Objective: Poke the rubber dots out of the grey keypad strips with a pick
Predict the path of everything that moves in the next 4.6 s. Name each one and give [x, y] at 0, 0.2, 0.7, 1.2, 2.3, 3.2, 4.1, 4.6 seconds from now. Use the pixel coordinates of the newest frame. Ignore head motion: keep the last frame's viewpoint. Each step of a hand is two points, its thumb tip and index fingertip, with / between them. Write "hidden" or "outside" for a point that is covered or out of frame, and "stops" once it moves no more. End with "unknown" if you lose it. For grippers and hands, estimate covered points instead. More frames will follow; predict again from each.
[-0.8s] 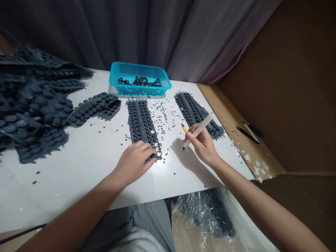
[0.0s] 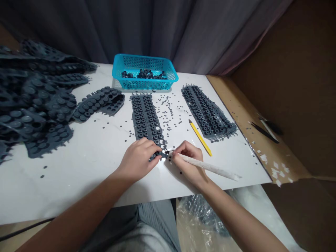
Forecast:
long white pick: [204, 165] [200, 164] [200, 168] [199, 169] [197, 170] [199, 139] [190, 133] [188, 137]
left hand: [160, 154]/[160, 152] [159, 154]/[160, 152] [160, 154]/[160, 152] [160, 152]/[159, 154] [154, 150]/[155, 152] [142, 136]/[147, 138] [147, 147]/[149, 140] [147, 145]/[149, 140]
right hand: [172, 154]/[175, 157] [172, 155]/[175, 158] [171, 157]/[174, 160] [172, 157]/[174, 160] [171, 157]/[173, 160] [168, 128]/[170, 123] [161, 129]/[162, 128] [160, 138]/[161, 138]

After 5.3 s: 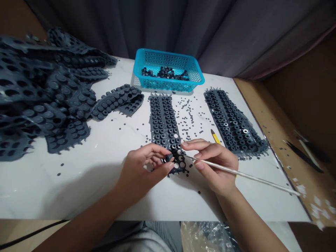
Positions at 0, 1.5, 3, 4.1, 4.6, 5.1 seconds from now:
long white pick: [239, 174] [239, 193] [209, 210] [203, 210] stops
small grey rubber button: [169, 158] [166, 159] [163, 159] stops
left hand: [172, 162]/[168, 156] [165, 160]/[170, 154] [158, 156]/[162, 157] [157, 158]/[163, 159] [157, 158]/[161, 160] [157, 158]/[161, 161]
right hand: [195, 160]/[197, 162] [181, 168]/[179, 169] [174, 170]/[173, 172] stops

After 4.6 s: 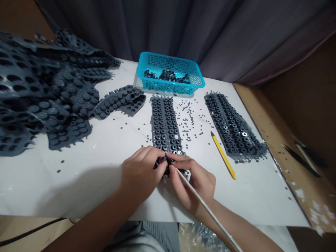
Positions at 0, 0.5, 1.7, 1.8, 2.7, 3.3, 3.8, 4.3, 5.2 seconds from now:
long white pick: [206, 208] [205, 207] [237, 195] [244, 189] [242, 180] [251, 162] [230, 148] [221, 154] [217, 153]
small grey rubber button: [163, 160] [163, 160] [167, 156] [168, 156] [172, 161] hidden hidden hidden hidden
left hand: [158, 157]/[162, 159] [158, 157]/[161, 160] [171, 160]/[166, 154] [174, 161]/[168, 151] [175, 167]/[177, 157] [161, 65]/[154, 64] [179, 146]/[180, 144] [180, 147]/[180, 145] [182, 148]/[180, 145]
right hand: [174, 169]/[173, 170] [173, 169]/[172, 170] [191, 149]/[193, 151] [195, 145]/[196, 150] [199, 147]/[200, 148] [212, 131]/[209, 136] [195, 137]/[198, 146] [193, 139]/[195, 151] [192, 140]/[195, 150]

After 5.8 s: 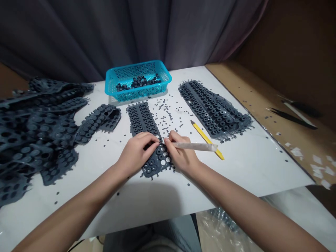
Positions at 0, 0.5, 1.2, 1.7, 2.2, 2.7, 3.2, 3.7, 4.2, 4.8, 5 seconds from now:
long white pick: [192, 146] [201, 136] [197, 136] [192, 136] [193, 140] [200, 132] [200, 131] [200, 133] [184, 122] [181, 126] [180, 125]
left hand: [157, 143]/[158, 144] [151, 140]/[151, 136] [144, 139]/[146, 135] [159, 142]/[160, 139] [157, 140]/[158, 142] [137, 125]/[136, 120] [159, 171]/[153, 172] [149, 177]/[145, 181] [152, 137]/[153, 135] [154, 136]/[154, 137] [151, 133]/[151, 135]
right hand: [165, 139]/[171, 147] [168, 132]/[173, 139] [164, 133]/[170, 140] [163, 133]/[170, 140] [164, 133]/[171, 141] [167, 129]/[173, 136] [168, 127]/[174, 135] [168, 128]/[174, 135] [158, 125]/[164, 133] stops

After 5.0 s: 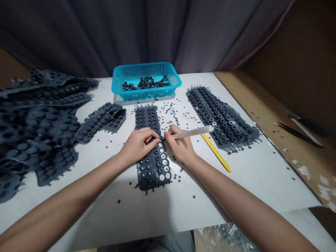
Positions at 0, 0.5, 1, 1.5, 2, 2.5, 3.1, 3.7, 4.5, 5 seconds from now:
long white pick: [190, 133] [193, 130] [190, 131] [189, 133] [189, 133] [197, 121] [186, 119] [182, 122] [189, 120] [185, 119]
left hand: [158, 138]/[158, 140] [146, 117]/[148, 123] [160, 136]/[158, 133] [158, 135]/[157, 137] [151, 129]/[150, 131] [141, 120]/[141, 114] [157, 131]/[157, 129] [157, 132]/[157, 133] [146, 117]/[149, 116] [155, 120]/[155, 123]
right hand: [165, 132]/[172, 140] [166, 127]/[170, 135] [165, 129]/[170, 136] [164, 129]/[170, 136] [165, 129]/[170, 136] [166, 118]/[172, 124] [162, 118]/[169, 128] [162, 119]/[169, 128] [165, 117]/[170, 128] [162, 116]/[167, 126]

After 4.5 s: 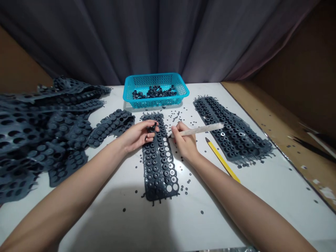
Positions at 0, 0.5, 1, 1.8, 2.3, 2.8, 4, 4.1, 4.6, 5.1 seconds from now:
long white pick: [197, 130] [193, 128] [190, 131] [189, 133] [193, 133] [198, 131] [201, 130] [201, 130] [204, 133] [200, 141]
grey rubber keypad strip: [158, 155] [159, 155] [158, 155] [158, 155] [159, 155] [158, 155] [157, 149] [157, 151] [158, 173] [157, 182]
left hand: [155, 125]/[157, 124] [163, 128]/[163, 131] [163, 134]/[163, 133] [161, 130]/[161, 131] [150, 114]/[148, 117] [159, 131]/[156, 126] [160, 122]/[159, 112] [166, 180]/[158, 167] [166, 199]/[162, 206] [161, 149]/[163, 144]
right hand: [173, 126]/[178, 137] [170, 125]/[175, 135] [169, 126]/[174, 135] [169, 127]/[174, 135] [169, 126]/[174, 136] [171, 124]/[176, 134] [174, 123]/[177, 133] [174, 123]/[176, 133] [176, 125]/[180, 135] [172, 135]/[178, 148]

